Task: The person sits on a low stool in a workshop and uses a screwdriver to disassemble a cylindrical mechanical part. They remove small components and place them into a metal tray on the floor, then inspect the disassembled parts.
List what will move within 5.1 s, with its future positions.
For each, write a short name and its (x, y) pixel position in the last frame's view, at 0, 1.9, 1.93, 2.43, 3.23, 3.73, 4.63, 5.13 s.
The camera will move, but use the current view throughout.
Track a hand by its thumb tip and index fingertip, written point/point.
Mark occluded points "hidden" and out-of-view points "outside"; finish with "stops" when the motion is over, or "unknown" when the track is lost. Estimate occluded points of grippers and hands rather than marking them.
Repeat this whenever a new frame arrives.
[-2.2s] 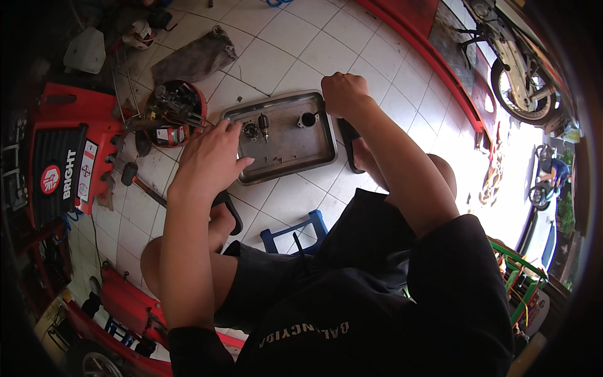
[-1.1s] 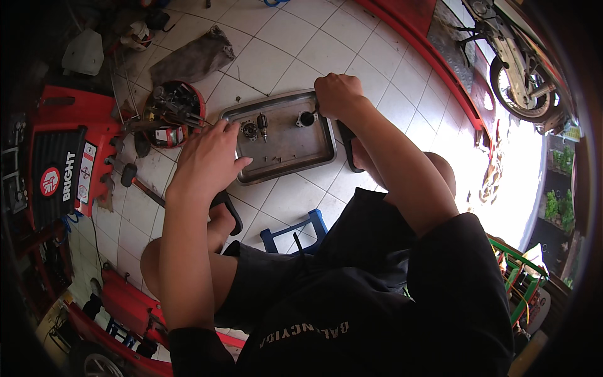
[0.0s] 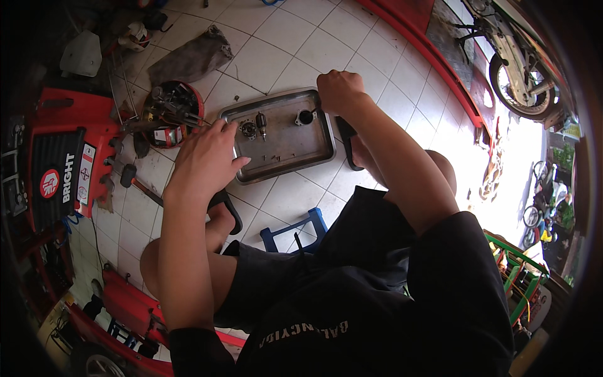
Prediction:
red-handled screwdriver: (315, 109) (313, 102) (313, 102) hidden hidden hidden (362, 54) (308, 69)
left hand: (241, 159)/(230, 126) (243, 157)/(232, 124) (243, 157)/(232, 124) (241, 158)/(231, 125) (243, 158)/(232, 125) (237, 158)/(227, 126) (223, 174)/(215, 140) (227, 172)/(218, 136)
right hand: (329, 99)/(327, 93) (325, 99)/(322, 93) (325, 100)/(322, 93) (330, 94)/(329, 90) (326, 96)/(326, 92) (320, 102)/(322, 96) (315, 87)/(308, 62) (292, 90)/(300, 96)

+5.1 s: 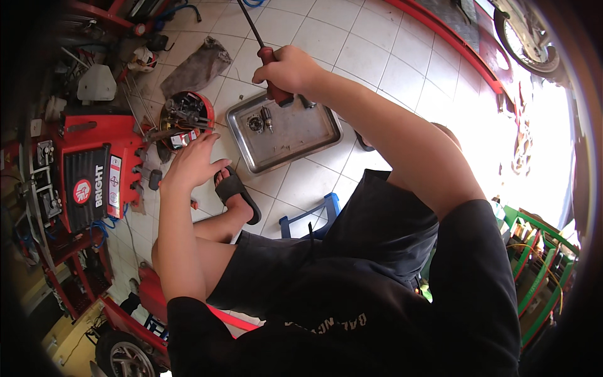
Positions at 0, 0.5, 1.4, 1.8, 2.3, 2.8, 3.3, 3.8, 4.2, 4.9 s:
red-handled screwdriver: (268, 57) (277, 110) hidden hidden (272, 21) (306, 71) (324, 79) (304, 56) (283, 34) (293, 34)
black cylindrical motor housing: (307, 101) (307, 101) (307, 101) (307, 101) (307, 101) (307, 101) (307, 101) (280, 111) (236, 129) (202, 127)
motor armature with shaft: (267, 118) (267, 118) hidden hidden (262, 31) (282, 30) (276, 27) hidden hidden (212, 99)
left hand: (224, 162)/(214, 132) (222, 149)/(211, 122) (219, 139)/(214, 114) (221, 130)/(215, 116) (233, 153)/(224, 128) (312, 114)/(306, 110) (304, 101)/(301, 102) (249, 85)/(257, 73) (243, 105)/(236, 94) (229, 129)/(207, 113)
right hand: (257, 78)/(268, 82) (282, 123)/(283, 124) (287, 106)/(291, 110) (280, 105)/(287, 108) (274, 33)/(296, 36) (265, 65)/(264, 60) (276, 68)/(276, 66) (298, 44)/(294, 27) (303, 47)/(308, 51) (242, 67)/(267, 77)

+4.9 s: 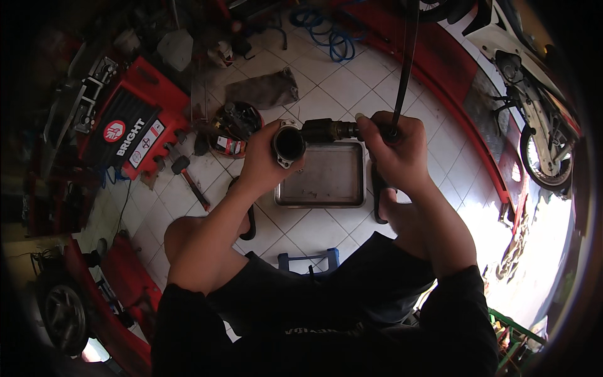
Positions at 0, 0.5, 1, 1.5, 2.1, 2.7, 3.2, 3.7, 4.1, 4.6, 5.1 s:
red-handled screwdriver: (396, 118) (337, 127) (368, 116) (346, 138) (304, 156) (319, 154) (390, 134) (385, 127) (397, 126) (388, 139) (358, 163)
black cylindrical motor housing: (289, 144) (297, 144) (287, 134) (234, 132) (202, 136) (211, 141) (247, 138) (280, 155) (281, 167) (296, 166) (295, 172)
motor armature with shaft: (326, 130) (311, 143) (287, 131) hidden hidden hidden hidden hidden (272, 143) (301, 163) (305, 166)
round metal motor end cap: (295, 163) (295, 163) (295, 163) (295, 163) (293, 162) (288, 149) (345, 134) (375, 135) (390, 158) (347, 148) (310, 163)
left hand: (304, 156)/(295, 135) (307, 162)/(299, 139) (306, 146)/(294, 129) (231, 108)/(231, 112) (200, 110)/(202, 114) (211, 116)/(214, 119) (249, 112)/(251, 113) (285, 131)/(283, 129) (288, 150)/(289, 147) (307, 178)/(301, 156) (304, 179)/(299, 156)
right hand: (357, 122)/(363, 135) (331, 146)/(343, 148) (337, 128)/(349, 136) (337, 153)/(337, 151) (296, 173)/(311, 160) (296, 161)/(302, 148) (374, 149)/(343, 118) (386, 110)/(351, 135) (389, 123)/(348, 164) (353, 131)/(338, 142) (322, 157)/(324, 151)

